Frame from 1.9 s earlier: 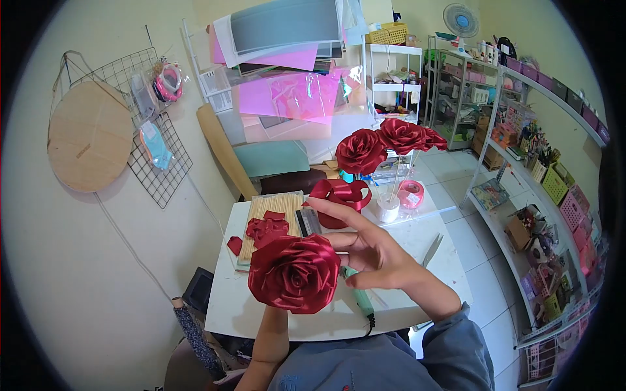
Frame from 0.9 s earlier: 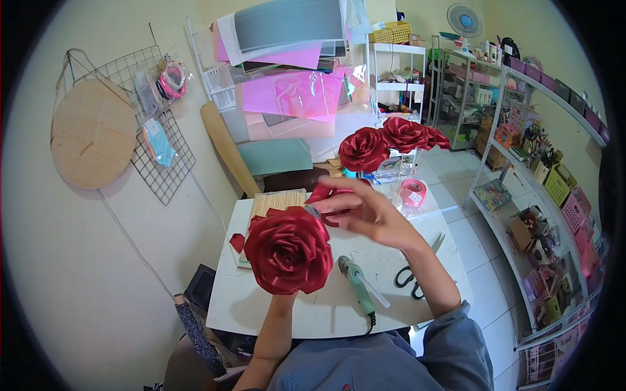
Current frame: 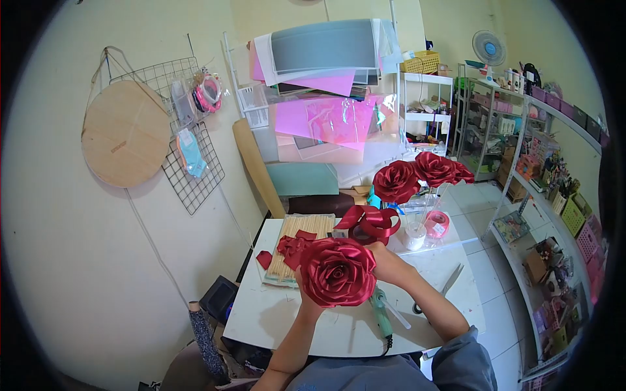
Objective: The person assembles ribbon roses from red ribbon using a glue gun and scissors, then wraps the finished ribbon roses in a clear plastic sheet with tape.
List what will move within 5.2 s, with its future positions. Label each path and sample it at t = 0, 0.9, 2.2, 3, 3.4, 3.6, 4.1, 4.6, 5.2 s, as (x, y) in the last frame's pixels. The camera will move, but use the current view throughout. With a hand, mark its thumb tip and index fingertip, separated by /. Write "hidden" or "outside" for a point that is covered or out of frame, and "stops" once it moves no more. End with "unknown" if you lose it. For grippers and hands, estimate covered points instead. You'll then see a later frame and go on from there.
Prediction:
red ribbon rose on a stick: (337, 272) (348, 261) (323, 225) (313, 252) (342, 266) (344, 267) (366, 247) (464, 230) (457, 228)
left hand: (331, 275)/(323, 251) (352, 269)/(337, 251) (323, 251)/(316, 244) (322, 252)/(302, 234) (334, 263)/(326, 251) (336, 265)/(326, 255) (360, 272)/(340, 241) (382, 228)/(381, 218) (395, 224)/(392, 213)
right hand: (357, 266)/(353, 259) (364, 262)/(361, 255) (357, 268)/(348, 267) (355, 262)/(347, 258) (361, 259)/(358, 254) (362, 258)/(360, 252) (386, 262)/(385, 248) (441, 234)/(440, 230) (434, 233)/(433, 229)

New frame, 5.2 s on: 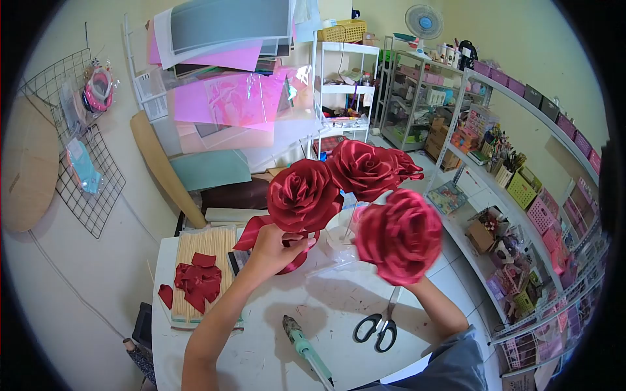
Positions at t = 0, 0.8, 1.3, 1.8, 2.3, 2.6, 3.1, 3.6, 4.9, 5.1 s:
red ribbon rose on a stick: (399, 237) (503, 192) (519, 186) (458, 203) (361, 216) (337, 218) (343, 197) (347, 187) (413, 174) (394, 174)
red ribbon rose on a stick: (304, 195) (304, 195) (304, 195) (304, 195) (275, 287) (278, 294) (306, 277) (412, 278) stops
red ribbon rose on a stick: (362, 169) (362, 169) (362, 169) (362, 169) (362, 169) (362, 169) (362, 169) (362, 169) (376, 171) (349, 176)
small white cup: (340, 244) (341, 244) (342, 244) (358, 242) (326, 239) hidden hidden hidden (351, 259) (351, 261)
left hand: (312, 243)/(306, 227) (327, 254)/(327, 220) (331, 255)/(324, 230) (337, 262)/(338, 228) (324, 254)/(324, 229) (315, 220)/(323, 204) (306, 258)/(313, 238) (313, 306)/(324, 238) (365, 226)/(354, 230) (355, 229)/(341, 231)
right hand: (369, 245)/(366, 239) (435, 200)/(432, 194) (445, 172)/(448, 163) (405, 219)/(403, 214) (354, 284)/(345, 269) (329, 271)/(326, 258) (341, 257)/(337, 254) (345, 252)/(342, 249) (372, 224)/(369, 233) (367, 227)/(361, 233)

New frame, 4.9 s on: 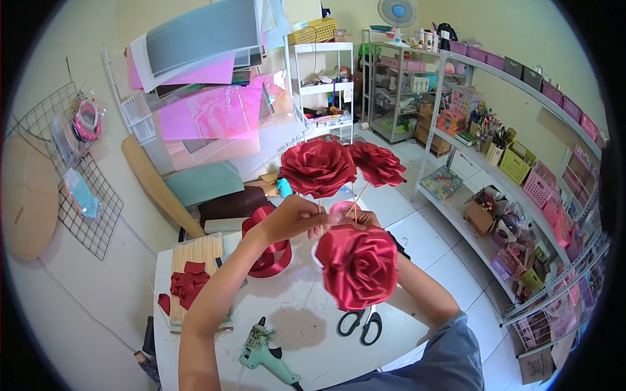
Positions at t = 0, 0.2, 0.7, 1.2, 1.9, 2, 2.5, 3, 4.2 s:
red ribbon rose on a stick: (377, 163) (357, 166) (353, 158) (376, 159) (398, 178) (397, 177) (354, 186) (450, 204) (364, 184)
red ribbon rose on a stick: (358, 267) (358, 267) (327, 226) (315, 225) (280, 231) (276, 226) (294, 208) stops
red ribbon rose on a stick: (318, 166) (295, 175) (286, 163) (289, 158) (269, 160) (265, 158) (287, 146) (281, 147) (287, 149)
red ribbon rose on a stick: hidden hidden hidden (344, 152) (333, 172) (327, 169) (349, 162) (350, 162) (346, 147)
small white cup: (319, 254) (320, 256) (323, 261) (326, 266) (320, 247) (317, 243) (315, 245) (312, 248) hidden
left hand: (328, 221)/(319, 225) (320, 224)/(309, 228) (330, 264)/(333, 236) (328, 263)/(322, 234) (318, 253)/(310, 228) (315, 250)/(308, 225) (319, 252)/(315, 227) (317, 251)/(316, 229) (316, 250)/(314, 222)
right hand: (341, 218)/(339, 228) (334, 222)/(330, 228) (334, 225)/(329, 218) (348, 227)/(343, 213) (365, 233)/(364, 229) (364, 232)/(363, 228) (358, 236)/(351, 245) (373, 217)/(361, 229) (329, 221)/(328, 219)

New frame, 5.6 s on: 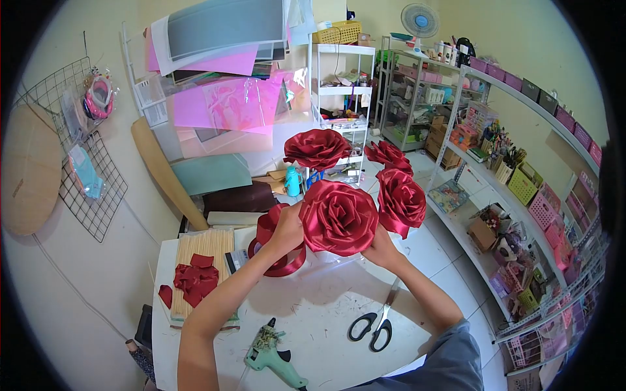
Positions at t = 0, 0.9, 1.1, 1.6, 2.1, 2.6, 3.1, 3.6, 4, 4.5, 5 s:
red ribbon rose on a stick: (400, 200) (383, 189) (381, 186) (378, 182) (376, 180) (375, 181) (381, 181) (384, 184) (379, 192) (367, 194) (367, 194)
red ribbon rose on a stick: (338, 217) (324, 208) (322, 208) (323, 209) (320, 208) (319, 210) (326, 209) (331, 212) (300, 190) stops
red ribbon rose on a stick: (317, 149) (306, 141) (302, 142) (308, 145) (315, 152) (314, 153) (304, 156) (311, 156) (322, 143) stops
red ribbon rose on a stick: (388, 156) (388, 156) (388, 156) (388, 156) (388, 156) (388, 156) (388, 156) (388, 156) (388, 156) (405, 179) (404, 150)
small white cup: (328, 256) (330, 252) (330, 251) (331, 251) (330, 250) (330, 251) (331, 251) (332, 252) (328, 239) stops
left hand: (320, 220)/(317, 201) (315, 226)/(309, 200) (317, 227)/(309, 201) (317, 233)/(309, 201) (322, 231)/(314, 201) (321, 233)/(313, 202) (317, 233)/(316, 206) (317, 232)/(320, 213) (336, 251)/(316, 219) (333, 248)/(318, 220) (332, 249)/(319, 223)
right hand: (352, 238)/(351, 218) (346, 228)/(345, 224) (346, 228)/(345, 223) (347, 226)/(343, 220) (346, 224)/(343, 220) (342, 225)/(345, 225) (345, 227)/(347, 223) (355, 226)/(351, 221) (348, 227)/(339, 221) (373, 230)/(376, 218) (365, 204)/(368, 190)

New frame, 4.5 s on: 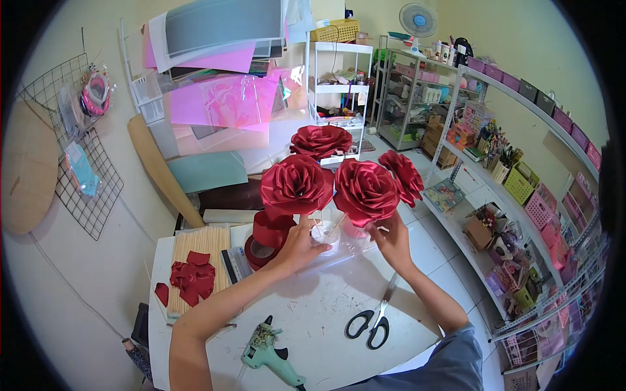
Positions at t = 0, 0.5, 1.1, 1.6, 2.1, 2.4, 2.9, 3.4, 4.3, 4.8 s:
red ribbon rose on a stick: (402, 176) (402, 147) (370, 142) (368, 144) (363, 148) stops
left hand: (330, 245)/(314, 217) (329, 247)/(315, 221) (328, 248)/(316, 222) (328, 248)/(316, 223) (328, 247)/(317, 220) (334, 242)/(323, 220) (330, 244)/(315, 221) (287, 251)/(275, 221) unknown
right hand: (370, 227)/(373, 215) (362, 201)/(365, 187) (349, 211)/(354, 187) (348, 216)/(351, 191) (345, 219)/(346, 197) (347, 214)/(352, 192) (353, 209)/(359, 189) (357, 253)/(353, 235) outside unknown

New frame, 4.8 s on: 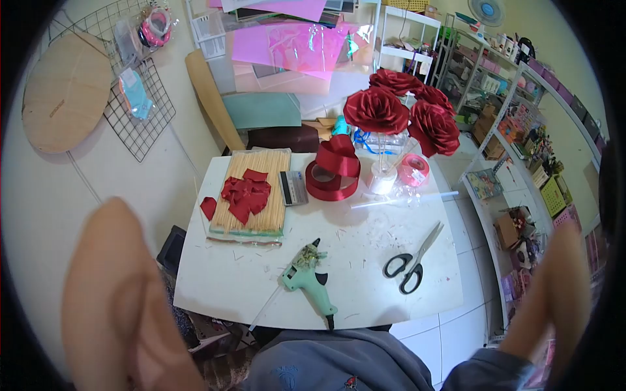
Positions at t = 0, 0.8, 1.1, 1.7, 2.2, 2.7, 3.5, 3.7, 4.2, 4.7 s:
roll of red satin ribbon: (333, 174) (329, 176) (316, 176) (305, 185) (417, 194) (407, 222) (351, 184) (346, 184) (326, 169) (322, 178)
left hand: outside (281, 178)/(277, 166) (303, 170)/(306, 135) (244, 180)/(234, 163) (343, 200)/(344, 181) (292, 199)/(301, 187) (321, 212)/(321, 188) (272, 208)/(273, 190) (206, 151)/(202, 145) (215, 168)/(208, 159)
right hand: outside (329, 163)/(337, 144) (314, 166)/(312, 154) (340, 192)/(350, 183) (583, 271)/(600, 232) (571, 206)/(553, 147) (413, 179)/(416, 146) (427, 172)/(434, 160) (434, 164)/(440, 138) (453, 196)/(447, 153)

